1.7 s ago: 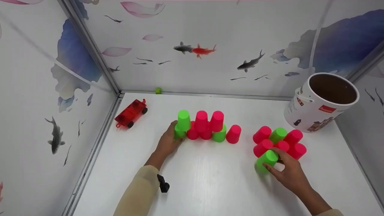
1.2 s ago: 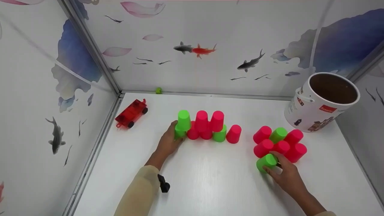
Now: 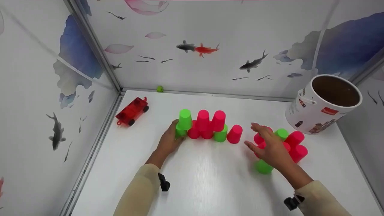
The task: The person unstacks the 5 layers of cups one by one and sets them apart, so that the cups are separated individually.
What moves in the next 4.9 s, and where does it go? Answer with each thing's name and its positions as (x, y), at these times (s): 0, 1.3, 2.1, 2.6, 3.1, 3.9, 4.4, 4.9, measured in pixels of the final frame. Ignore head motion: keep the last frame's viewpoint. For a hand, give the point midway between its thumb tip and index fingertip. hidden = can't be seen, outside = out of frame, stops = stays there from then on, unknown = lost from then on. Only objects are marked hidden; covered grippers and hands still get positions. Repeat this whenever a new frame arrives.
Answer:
pink plastic cup: (218, 121) (218, 120) (240, 120) (263, 126) (284, 138) (291, 161) (286, 166) (287, 166)
right hand: (251, 136) (220, 118) (240, 119) (264, 124) (284, 135) (289, 158) (285, 164) (286, 163)

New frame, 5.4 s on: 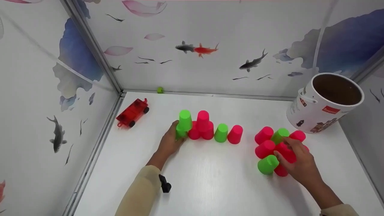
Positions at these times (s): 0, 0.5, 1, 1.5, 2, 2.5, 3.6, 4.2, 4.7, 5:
pink plastic cup: (203, 121) (203, 121) (203, 121) (203, 121) (203, 121) (214, 119) (263, 131) (284, 140) (303, 149) (312, 154)
right hand: (280, 148) (246, 129) (222, 123) (207, 121) (205, 119) (215, 118) (265, 129) (287, 137) (303, 146) (311, 151)

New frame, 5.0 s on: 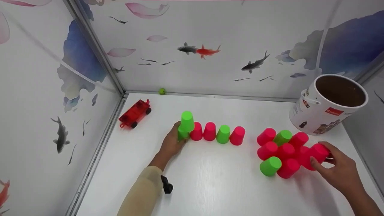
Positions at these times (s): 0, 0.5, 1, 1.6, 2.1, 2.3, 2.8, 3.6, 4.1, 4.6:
pink plastic cup: (315, 157) (307, 167) (305, 171) stops
green plastic cup: (187, 121) (187, 121) (187, 121) (187, 121) (187, 121) (187, 121) (187, 121) (187, 120) (198, 124) (235, 132)
right hand: (314, 153) (308, 165) (306, 169) (305, 153) (264, 138) (237, 131) (196, 119) (188, 118) (199, 121) (237, 130)

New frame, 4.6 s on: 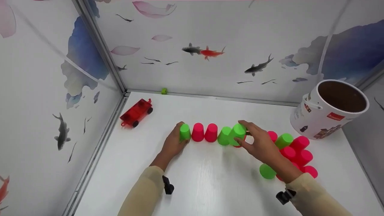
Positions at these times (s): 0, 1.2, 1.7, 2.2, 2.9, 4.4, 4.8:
green plastic cup: (237, 134) (277, 169) (276, 181) (275, 185) (275, 185) (272, 189) (272, 189)
right hand: (239, 132) (280, 167) (277, 178) (275, 184) (273, 186) (276, 178) (257, 141)

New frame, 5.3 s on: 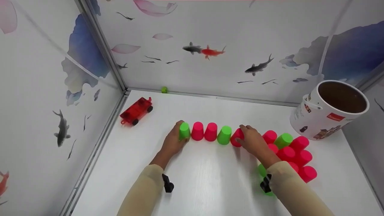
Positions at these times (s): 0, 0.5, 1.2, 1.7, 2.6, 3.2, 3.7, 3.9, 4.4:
pink plastic cup: (237, 137) (249, 136) stops
green plastic cup: (224, 135) (224, 135) (224, 135) (223, 137) (248, 151) (248, 148) stops
pink plastic cup: (211, 132) (211, 132) (211, 132) (211, 132) (211, 132) (211, 132) (210, 132) (209, 132) (220, 145)
right hand: (241, 134) (253, 132) (241, 124) (225, 133) (248, 149) (244, 142) (215, 131) (211, 132) (223, 144)

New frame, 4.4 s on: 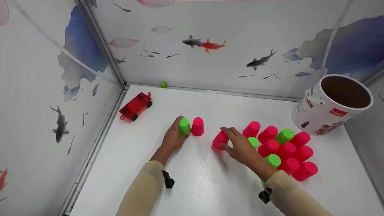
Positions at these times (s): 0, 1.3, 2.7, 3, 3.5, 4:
pink plastic cup: (220, 140) (248, 163) stops
pink plastic cup: (197, 127) (197, 127) (197, 128) (213, 125) (228, 124) (228, 124)
green plastic cup: (184, 126) (185, 126) (185, 126) (185, 126) (185, 126) (206, 136)
left hand: (190, 127) (190, 127) (190, 127) (189, 127) (189, 127) (210, 136)
right hand: (224, 140) (248, 155) (200, 126) (215, 123) (232, 122) (231, 124)

